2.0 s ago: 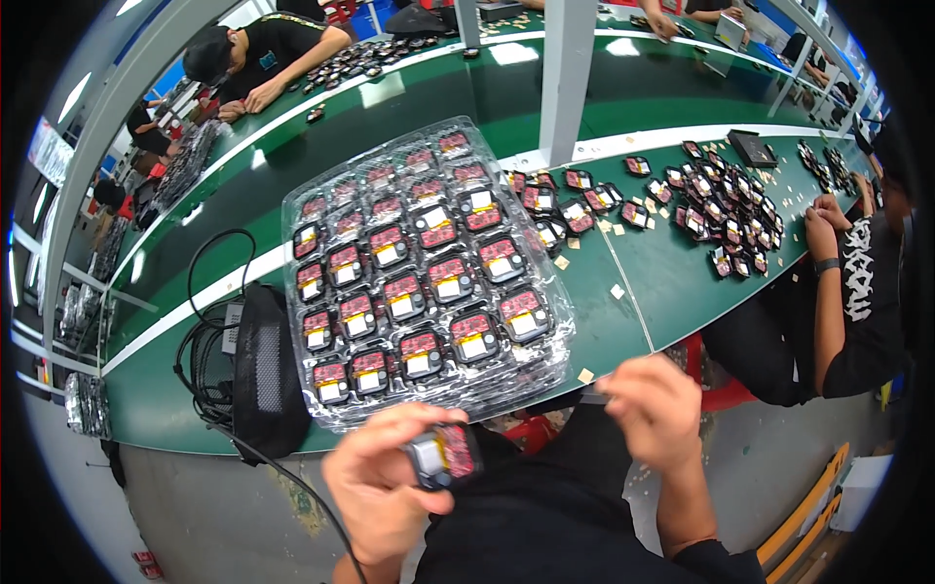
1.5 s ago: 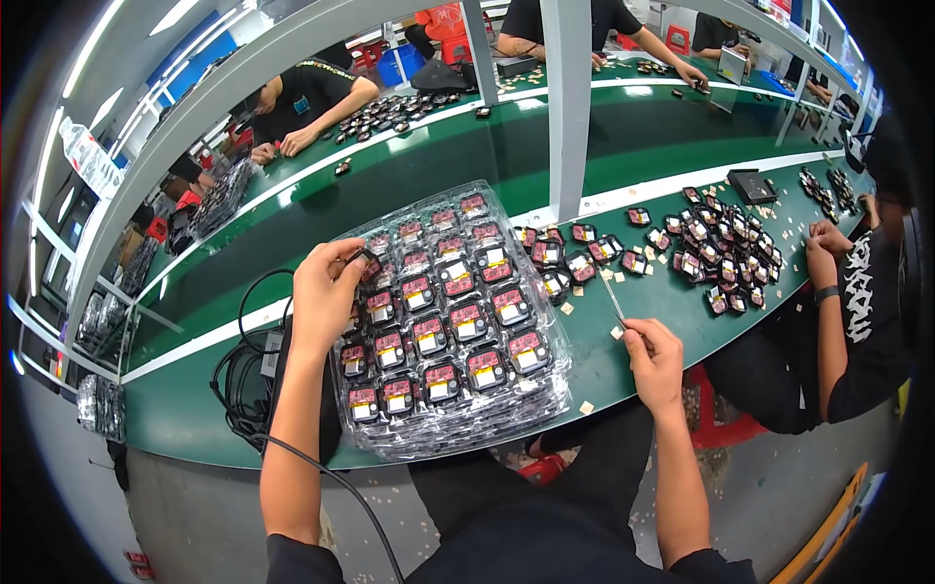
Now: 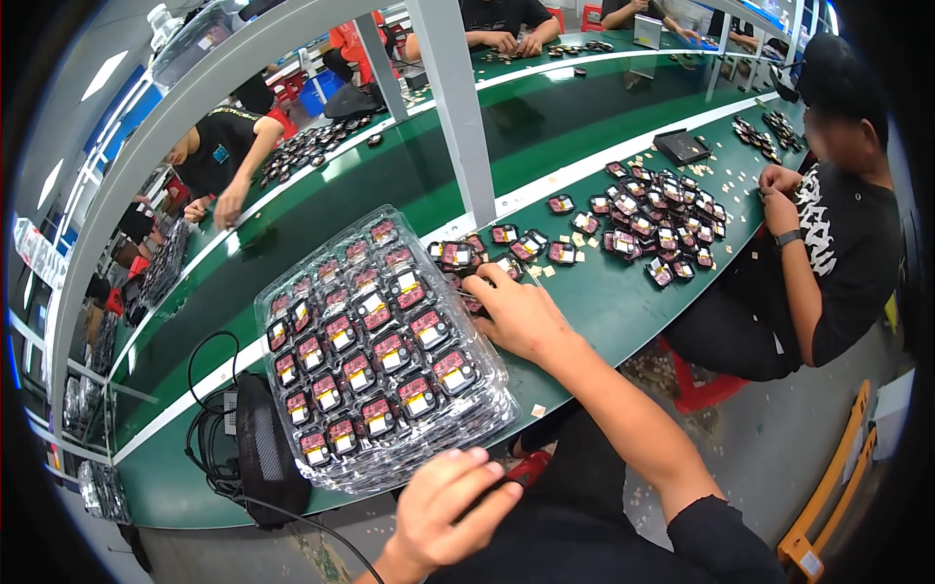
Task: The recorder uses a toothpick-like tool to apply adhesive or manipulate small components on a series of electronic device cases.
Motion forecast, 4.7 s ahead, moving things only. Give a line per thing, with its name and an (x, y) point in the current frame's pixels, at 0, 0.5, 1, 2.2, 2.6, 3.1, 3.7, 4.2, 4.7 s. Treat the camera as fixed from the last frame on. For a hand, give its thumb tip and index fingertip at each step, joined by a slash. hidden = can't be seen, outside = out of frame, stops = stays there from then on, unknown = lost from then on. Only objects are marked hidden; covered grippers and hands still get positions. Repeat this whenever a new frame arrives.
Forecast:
thin metal tweezers: hidden hidden hidden hidden (567, 511) (514, 469) (524, 473) stops
black device case with red circuit board: hidden hidden (509, 334) (556, 371) (512, 479) (499, 482) (503, 485) stops
left hand: (495, 492)/(511, 490) (562, 522)/(579, 512) (547, 511)/(561, 499) (534, 500)/(539, 475) (495, 496)/(504, 446) (506, 508)/(479, 454) (517, 510)/(488, 459) (521, 507)/(493, 457) (519, 499)/(492, 452)
right hand: (480, 320)/(469, 282) (491, 338)/(481, 298) (507, 355)/(514, 321) (561, 387)/(557, 379) (533, 492)/(523, 476) (535, 479)/(527, 460) (543, 478)/(538, 463) (540, 478)/(535, 462) (540, 471)/(537, 458)

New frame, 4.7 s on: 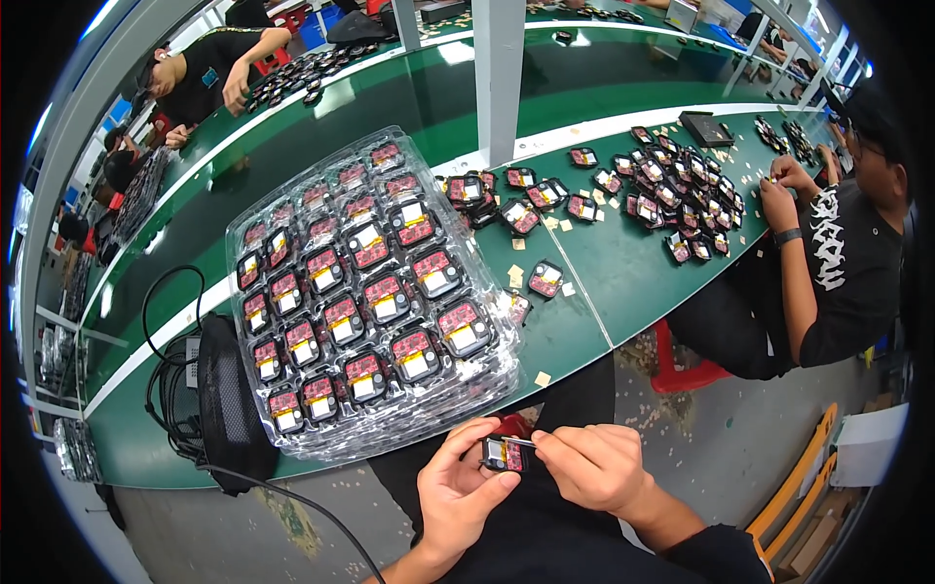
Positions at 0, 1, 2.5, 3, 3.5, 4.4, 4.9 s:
thin metal tweezers: (522, 442) (519, 443) (548, 301) (547, 294) (552, 299) (572, 502) (517, 444)
black device case with red circuit board: (504, 456) (500, 456) (355, 395) (313, 217) (319, 230) stops
black device case with red circuit board: (545, 279) (545, 279) (546, 282) (548, 284) (553, 290) (522, 469) (490, 460)
left hand: (517, 479)/(491, 424) (514, 477)/(490, 425) (350, 410)/(327, 352) (309, 211)/(308, 201) (310, 231)/(309, 204) (509, 486)/(521, 417) (492, 488)/(470, 422)
right hand: (541, 448)/(541, 435) (534, 451)/(537, 443) (547, 309)/(558, 274) (548, 304)/(558, 292) (544, 307)/(562, 294) (524, 503)/(549, 453) (526, 456)/(537, 435)

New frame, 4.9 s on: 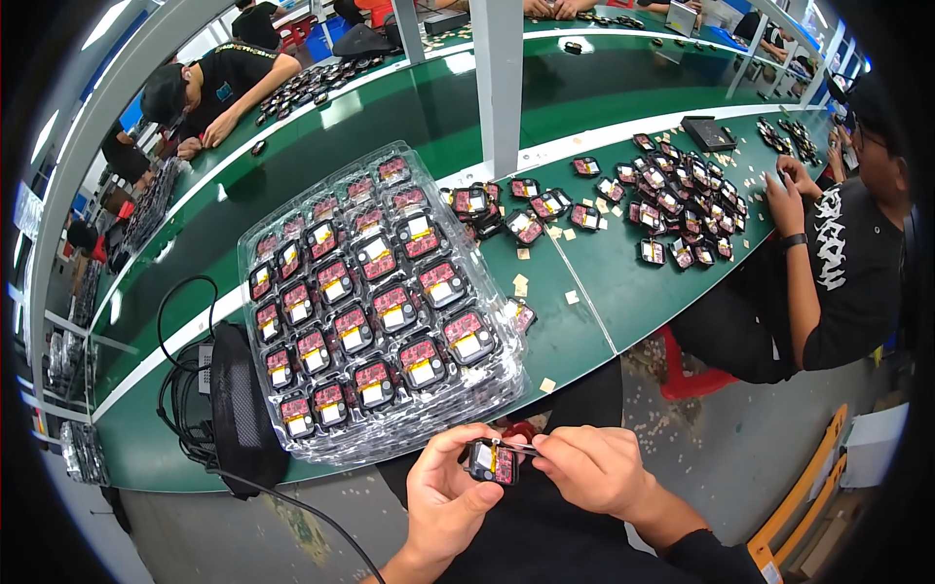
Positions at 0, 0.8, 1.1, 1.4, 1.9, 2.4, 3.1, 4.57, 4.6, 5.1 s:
thin metal tweezers: (522, 448) (521, 452) (521, 451) (525, 450) (520, 453) (550, 329) (526, 342) (621, 490) (619, 490) (532, 452)
black device case with red circuit board: (494, 463) (499, 467) (501, 466) (499, 464) (502, 467) (401, 430) (357, 214) (368, 210) stops
black device case with red circuit board: (519, 315) (519, 315) (519, 315) (519, 315) (519, 315) (519, 315) (515, 311) (548, 468) (547, 468) (509, 458)
left hand: (496, 490)/(476, 427) (511, 497)/(486, 435) (516, 496)/(492, 436) (514, 493)/(492, 429) (519, 492)/(492, 434) (420, 466)/(368, 396) (351, 207)/(348, 193) (550, 503)/(525, 429) (552, 503)/(526, 430) (509, 492)/(468, 431)
right hand: (530, 460)/(540, 440) (533, 460)/(538, 445) (533, 457)/(538, 444) (536, 456)/(542, 442) (533, 459)/(538, 445) (533, 339)/(556, 307) (514, 335)/(538, 296) (549, 504)/(569, 458) (546, 504)/(567, 457) (547, 454)/(549, 434)

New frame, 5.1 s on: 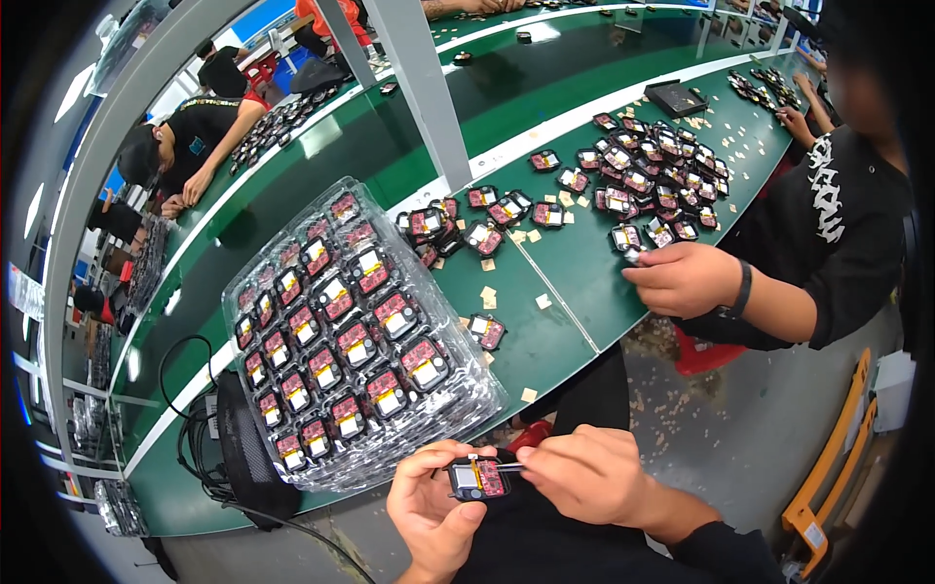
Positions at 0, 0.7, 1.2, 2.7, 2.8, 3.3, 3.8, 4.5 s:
thin metal tweezers: (508, 467) (512, 458) (514, 461) (487, 340) (488, 341) (490, 340) (491, 339) hidden
black device case with red circuit board: (478, 477) (500, 477) (504, 480) (341, 224) (339, 227) (359, 236) (356, 234) (349, 236)
black device case with red circuit board: (486, 331) (486, 331) (486, 331) (483, 329) (484, 329) (485, 328) (486, 330) (542, 372)
left hand: (483, 510)/(441, 453) (502, 509)/(467, 453) (511, 509)/(476, 453) (344, 221)/(338, 201) (340, 221)/(335, 202) (352, 229)/(344, 210) (355, 231)/(346, 222) (506, 461)/(481, 402)
right hand: (527, 467)/(522, 449) (534, 456)/(530, 445) (534, 464)/(532, 453) (489, 348)/(501, 332) (487, 348)/(499, 334) (490, 347)/(501, 333) (490, 346)/(501, 332) (539, 386)/(567, 356)

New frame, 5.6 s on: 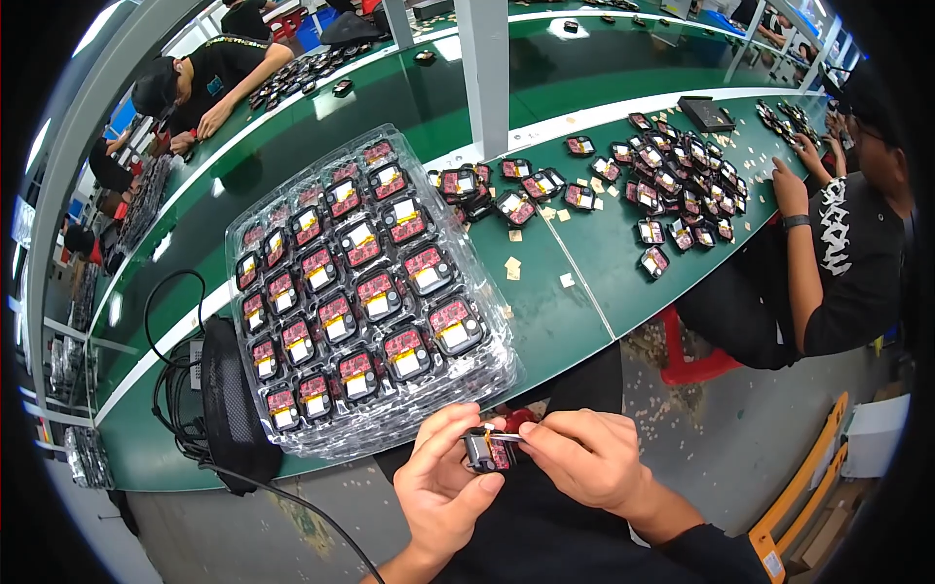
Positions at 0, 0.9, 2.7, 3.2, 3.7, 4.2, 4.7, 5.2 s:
thin metal tweezers: (505, 437) (509, 435) (534, 391) (579, 348) (624, 348) (593, 286) (596, 465) (585, 478)
black device case with red circuit board: (489, 451) (495, 452) (434, 470) (227, 230) (257, 232) (251, 233) (243, 235) (243, 235)
black device case with red circuit board: hidden hidden (608, 260) (608, 260) (608, 260) (594, 273) (540, 436) (504, 479)
left hand: (500, 480)/(471, 412) (505, 477)/(479, 419) (431, 511)/(408, 419) (222, 222)/(218, 203) (255, 224)/(256, 211) (258, 238)/(251, 217) (412, 388)/(440, 343) (487, 490)/(510, 435)
right hand: (534, 442)/(525, 427) (525, 442)/(526, 426) (545, 399)/(547, 382) (584, 354)/(584, 342) (617, 348)/(622, 336) (591, 295)/(605, 277) (558, 450)/(575, 407) (553, 476)/(571, 423)

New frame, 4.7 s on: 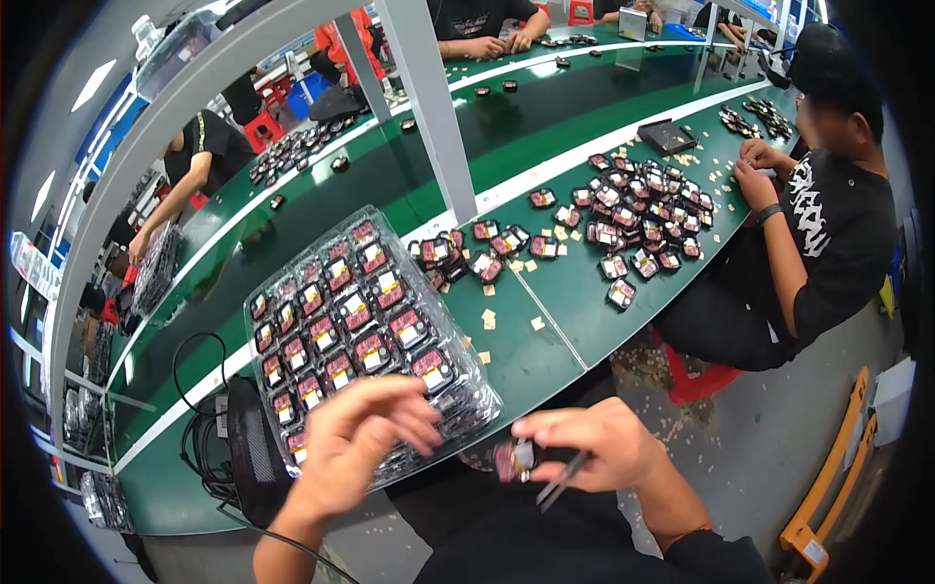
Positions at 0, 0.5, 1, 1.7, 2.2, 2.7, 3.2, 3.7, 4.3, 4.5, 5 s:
thin metal tweezers: (562, 480) (550, 491) (501, 478) (500, 476) (500, 481) (496, 477) stops
black device case with red circuit board: (514, 460) (486, 499) (489, 499) (483, 494) stops
left hand: (389, 421)/(417, 388) (464, 504)/(489, 462) (498, 525)/(460, 476) (493, 519)/(453, 474) (496, 521)/(457, 474) (494, 519)/(457, 475) (493, 514)/(458, 472) stops
right hand: (531, 471)/(533, 431) (525, 492)/(528, 444) (517, 480)/(513, 465) (522, 476)/(518, 462) (518, 479)/(513, 469) stops

